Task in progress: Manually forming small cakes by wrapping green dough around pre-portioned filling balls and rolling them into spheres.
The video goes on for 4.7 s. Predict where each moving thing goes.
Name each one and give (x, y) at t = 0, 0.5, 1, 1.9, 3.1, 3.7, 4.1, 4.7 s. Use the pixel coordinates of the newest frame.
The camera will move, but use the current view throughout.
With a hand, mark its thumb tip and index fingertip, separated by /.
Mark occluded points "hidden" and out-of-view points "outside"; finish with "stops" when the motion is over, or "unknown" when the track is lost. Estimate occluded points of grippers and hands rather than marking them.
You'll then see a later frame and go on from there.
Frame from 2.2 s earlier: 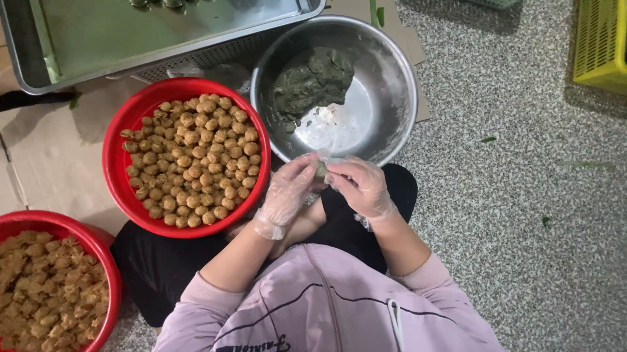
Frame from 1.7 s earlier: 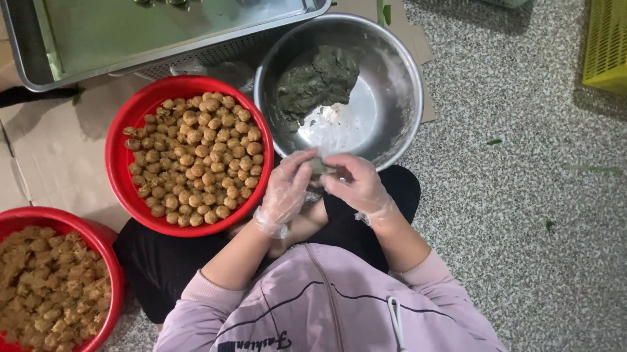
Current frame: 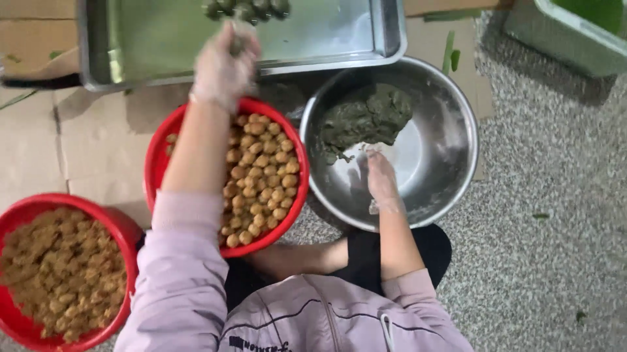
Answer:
green dough piece: hidden hidden hidden hidden (391, 135) (349, 152) (344, 155) (363, 177)
left hand: (225, 24)/(232, 25) outside (339, 217)/(342, 193) (349, 220)/(355, 188) (350, 220)/(357, 189) (349, 220)/(355, 189) (349, 219)/(355, 188) (357, 162)/(372, 154)
right hand: (373, 158)/(366, 156) (364, 144)/(359, 160) (324, 157)/(347, 149) (340, 141)/(347, 145) (381, 138)/(396, 129) (346, 156)/(352, 149) (341, 159)/(339, 150) (360, 156)/(367, 137)

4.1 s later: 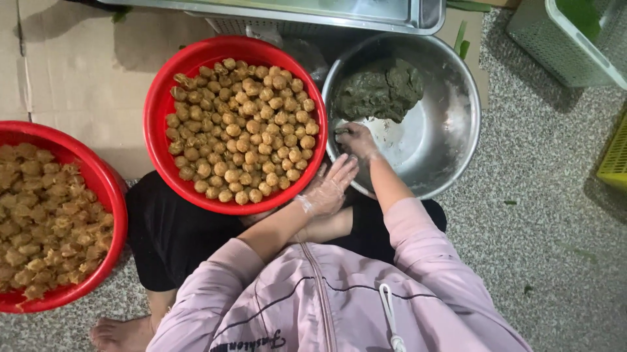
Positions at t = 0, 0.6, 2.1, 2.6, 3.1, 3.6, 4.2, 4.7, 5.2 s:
green dough piece: (342, 135) (376, 155) hidden (333, 158) (162, 159) (159, 157) (150, 151) (203, 152) (279, 174)
yellow filling ball: hidden hidden hidden hidden hidden hidden hidden (208, 154) (283, 178)
left hand: (344, 197)/(354, 168) (370, 140)/(384, 134) (373, 169)/(370, 161) (313, 146)/(330, 147) (165, 158)/(164, 149) (152, 154)/(163, 144) (142, 155)/(145, 141) (195, 157)/(204, 138) (283, 182)/(279, 154)
right hand: (339, 138)/(338, 129) (383, 132)/(393, 115) (368, 155)/(366, 140) (319, 172)/(328, 152) (363, 119)/(380, 120) (241, 69)/(255, 72) (200, 109)/(209, 98) (215, 163)/(206, 148) (286, 184)/(276, 158)

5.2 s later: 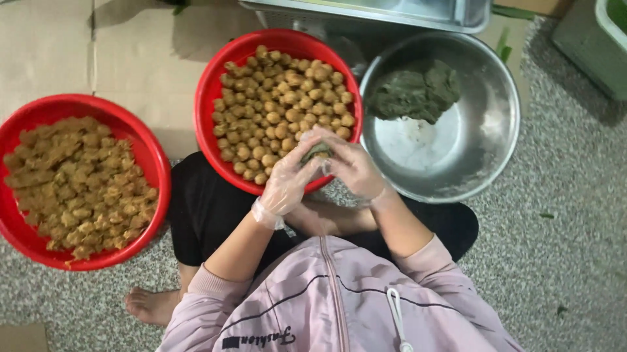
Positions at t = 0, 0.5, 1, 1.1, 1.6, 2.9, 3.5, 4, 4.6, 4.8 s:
green dough piece: (317, 153) (363, 177) (371, 188) (377, 187) (374, 180) (375, 185) (372, 179) (355, 169) hidden hidden
yellow filling ball: (321, 156) (364, 177) hidden hidden hidden hidden hidden hidden hidden hidden
left hand: (321, 160)/(320, 134) (367, 191)/(365, 151) (368, 185)/(370, 169) (369, 186)/(372, 165) (365, 188)/(371, 160) (371, 187)/(377, 173) (370, 189)/(370, 167) (344, 150)/(365, 152) (363, 171)/(384, 155) (353, 145)/(373, 134)
right hand: (323, 163)/(316, 137) (370, 184)/(361, 163) (368, 198)/(365, 175) (362, 203)/(373, 167) (386, 185)/(376, 163) (368, 196)/(378, 173) (369, 197)/(373, 176) (397, 151)/(401, 133) (353, 130)/(395, 90) (349, 152)/(385, 104)

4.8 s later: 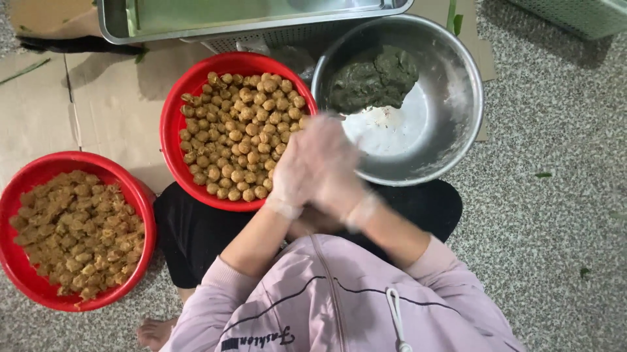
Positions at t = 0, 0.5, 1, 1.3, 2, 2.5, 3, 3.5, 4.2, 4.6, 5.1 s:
green dough piece: hidden hidden (333, 161) (334, 166) (342, 176) (337, 186) (339, 177) (326, 173) (311, 158) (311, 177) (290, 141)
left hand: (300, 146)/(315, 131) (313, 160)/(336, 152) (320, 149)/(337, 152) (315, 155)/(334, 150) (338, 179)/(340, 159) (333, 178)/(339, 164) (336, 188)/(337, 170) (311, 162)/(326, 151) (304, 149)/(313, 129) (320, 158)/(320, 136) (301, 138)/(317, 123)
right hand: (299, 153)/(321, 101) (292, 172)/(296, 123) (345, 131)/(337, 105) (332, 180)/(328, 149) (332, 184)/(339, 159) (341, 192)/(338, 178) (347, 186)/(348, 176) (376, 148)/(376, 147) (366, 148)/(365, 141) (358, 129)/(363, 135) (304, 187)/(309, 141)

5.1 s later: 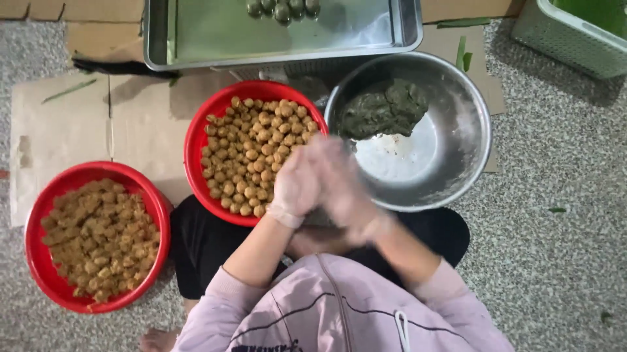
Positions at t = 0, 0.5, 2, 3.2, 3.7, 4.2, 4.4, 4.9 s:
green dough piece: (297, 151) (279, 114) hidden hidden hidden hidden hidden hidden
green dough piece: hidden hidden hidden (363, 159) hidden hidden hidden (301, 167)
left hand: (307, 148)/(322, 134) (268, 87)/(275, 99) (362, 190)/(359, 171) (360, 150)/(369, 144) (344, 131)/(378, 112) (371, 134)/(398, 134) (370, 166)/(382, 160) (303, 159)/(309, 153)
right hand: (308, 194)/(314, 151) (379, 143)/(380, 139) (348, 135)/(375, 123) (356, 167)/(374, 159) (361, 132)/(390, 102) (361, 162)/(385, 124) (352, 149)/(377, 107) (315, 170)/(318, 150)

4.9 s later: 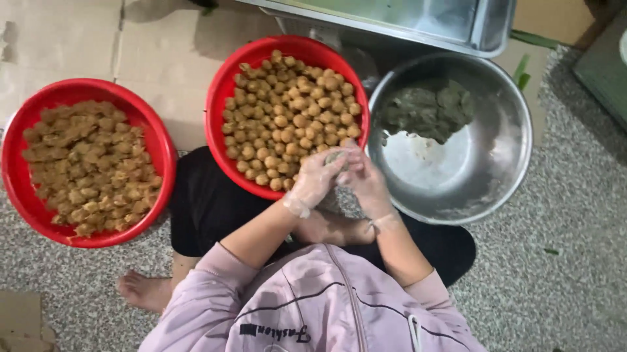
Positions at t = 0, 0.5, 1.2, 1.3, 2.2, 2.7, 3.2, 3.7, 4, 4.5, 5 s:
green dough piece: (338, 159) (272, 143) (198, 141) (202, 145) (311, 165) (369, 191) (378, 192) (384, 206) (383, 207) (390, 206) (384, 209)
yellow filling ball: hidden hidden hidden hidden (327, 176) (369, 196) (373, 194) (384, 204) (383, 206) hidden hidden
left hand: (348, 154)/(352, 147) (277, 155)/(278, 138) (191, 140)/(193, 127) (194, 141)/(200, 129) (317, 162)/(319, 162) (368, 204)/(375, 179) (353, 195)/(390, 190) (386, 227)/(390, 180) (382, 211)/(378, 187) (381, 208)/(388, 188) (378, 219)/(385, 197)
right hand: (351, 167)/(357, 145) (264, 151)/(269, 130) (237, 106)/(227, 100) (240, 109)/(232, 103) (320, 183)/(329, 163) (368, 204)/(380, 169) (378, 198)/(381, 174) (360, 234)/(393, 185) (373, 219)/(387, 190) (381, 216)/(395, 188) (393, 217)/(396, 206)

